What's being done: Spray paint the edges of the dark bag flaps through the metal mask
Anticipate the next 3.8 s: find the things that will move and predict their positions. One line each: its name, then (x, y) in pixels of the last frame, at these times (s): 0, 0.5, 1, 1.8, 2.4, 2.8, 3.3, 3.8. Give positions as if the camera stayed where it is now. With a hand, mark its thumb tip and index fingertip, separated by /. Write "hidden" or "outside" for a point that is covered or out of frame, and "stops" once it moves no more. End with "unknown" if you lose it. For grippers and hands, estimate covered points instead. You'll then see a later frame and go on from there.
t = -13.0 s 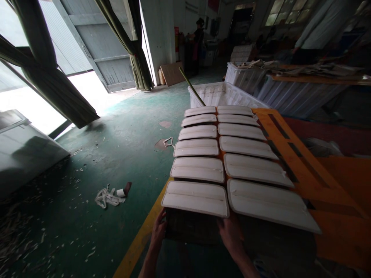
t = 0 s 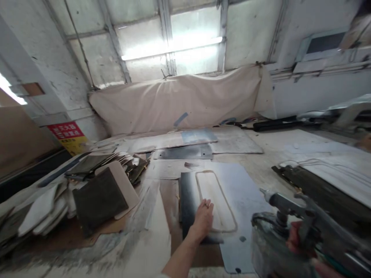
spray gun with teal handle: hidden hidden (216, 187) (213, 185) (205, 178) (206, 178) (205, 180) (211, 179)

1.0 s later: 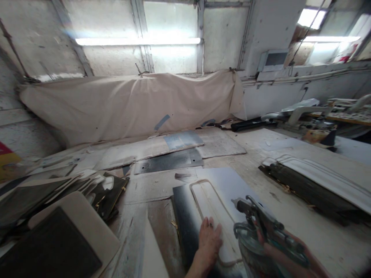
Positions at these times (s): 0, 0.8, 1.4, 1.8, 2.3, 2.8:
spray gun with teal handle: (259, 233) (249, 227) (237, 219) (236, 219) (235, 220) (242, 218)
right hand: (266, 247)/(264, 234) (253, 237)/(249, 231) (238, 225)/(236, 224) (237, 222)/(237, 223) (236, 224)/(234, 224) (243, 219)/(241, 218)

